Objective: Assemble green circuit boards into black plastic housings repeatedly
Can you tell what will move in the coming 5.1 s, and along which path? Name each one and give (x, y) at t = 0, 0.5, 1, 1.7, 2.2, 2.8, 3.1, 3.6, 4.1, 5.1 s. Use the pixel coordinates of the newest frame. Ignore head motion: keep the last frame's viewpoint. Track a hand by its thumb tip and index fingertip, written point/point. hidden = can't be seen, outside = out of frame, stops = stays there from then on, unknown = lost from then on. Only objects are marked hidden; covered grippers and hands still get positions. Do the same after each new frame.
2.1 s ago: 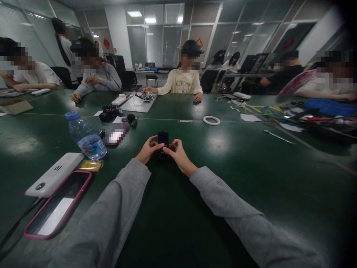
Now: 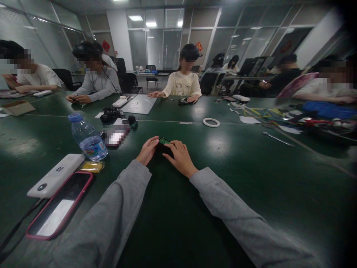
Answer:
black plastic housing: (166, 148) (167, 149) (166, 149) (168, 147) (168, 147) (168, 144) (174, 143) stops
left hand: (159, 141)/(159, 137) (160, 143)/(158, 137) (159, 142)/(159, 138) (153, 140)/(152, 138) (160, 147)/(159, 147) (159, 146)/(158, 147) (156, 145)/(155, 145) (162, 145)/(156, 141) stops
right hand: (165, 154)/(165, 145) (168, 154)/(170, 143) (167, 156)/(166, 144) (170, 149)/(171, 142) (171, 148)/(168, 142) (172, 146)/(169, 141) (178, 143)/(176, 140) (163, 156)/(167, 143) (165, 155)/(162, 146) (161, 157)/(165, 141)

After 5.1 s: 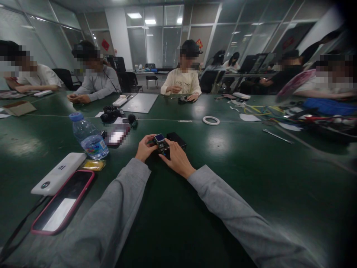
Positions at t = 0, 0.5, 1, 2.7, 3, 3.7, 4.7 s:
green circuit board with small screen: (162, 144) (166, 144) (164, 141) (159, 139) (159, 139) (159, 137) (156, 141)
black plastic housing: (176, 140) (176, 140) (176, 140) hidden (318, 167) stops
left hand: (159, 146)/(156, 137) (165, 147)/(161, 134) (161, 143)/(162, 140) (156, 141)/(158, 138) (156, 140)/(158, 138) (156, 138)/(156, 136) (151, 135)/(150, 135)
right hand: (161, 155)/(165, 139) (166, 153)/(169, 135) (162, 147)/(168, 133) unknown

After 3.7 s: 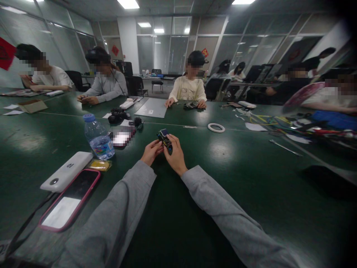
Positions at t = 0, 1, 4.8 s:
green circuit board with small screen: (166, 141) (162, 145) (233, 134)
black plastic housing: (329, 182) (329, 182) (232, 135)
right hand: (166, 147)/(167, 136) (158, 147)/(161, 145) (228, 139)/(237, 132)

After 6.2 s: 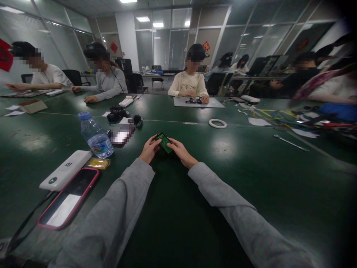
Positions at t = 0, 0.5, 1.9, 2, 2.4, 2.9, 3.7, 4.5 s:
left hand: (161, 140)/(159, 135) (167, 146)/(162, 135) (163, 142)/(160, 135) (163, 141)/(159, 135) (162, 140)/(161, 136) (160, 139)/(158, 135) (163, 141)/(165, 140) (162, 141)/(162, 137)

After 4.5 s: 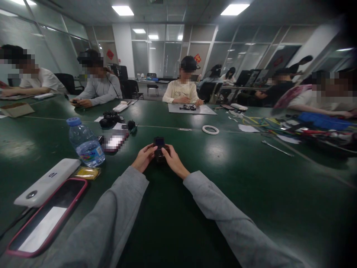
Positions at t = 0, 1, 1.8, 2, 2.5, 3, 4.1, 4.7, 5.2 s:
left hand: (157, 147)/(156, 143) (160, 151)/(156, 142) (161, 153)/(157, 142) (161, 154)/(157, 142) (161, 154)/(158, 143) (160, 153)/(157, 144) (155, 144)/(160, 146) stops
right hand: (164, 148)/(163, 144) (163, 149)/(163, 143) (163, 151)/(164, 143) (164, 151)/(164, 143) (164, 152)/(165, 143) (164, 151)/(163, 144) (162, 152)/(160, 144) (154, 163)/(159, 143) (157, 159)/(161, 144)

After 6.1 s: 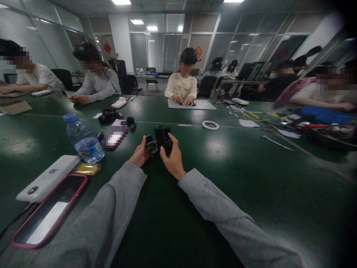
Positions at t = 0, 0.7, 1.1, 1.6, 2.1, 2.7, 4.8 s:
green circuit board with small screen: (152, 146) (152, 146) (152, 147) (152, 147) (152, 148) (152, 147) (354, 197)
black plastic housing: (163, 141) (166, 143) (165, 144) (168, 145) (166, 146) stops
right hand: (163, 148)/(169, 134) (165, 148)/(170, 136) (161, 147)/(169, 138) (166, 147)/(171, 138) (165, 148)/(166, 142) (168, 144)/(170, 140) (216, 143)/(214, 142)

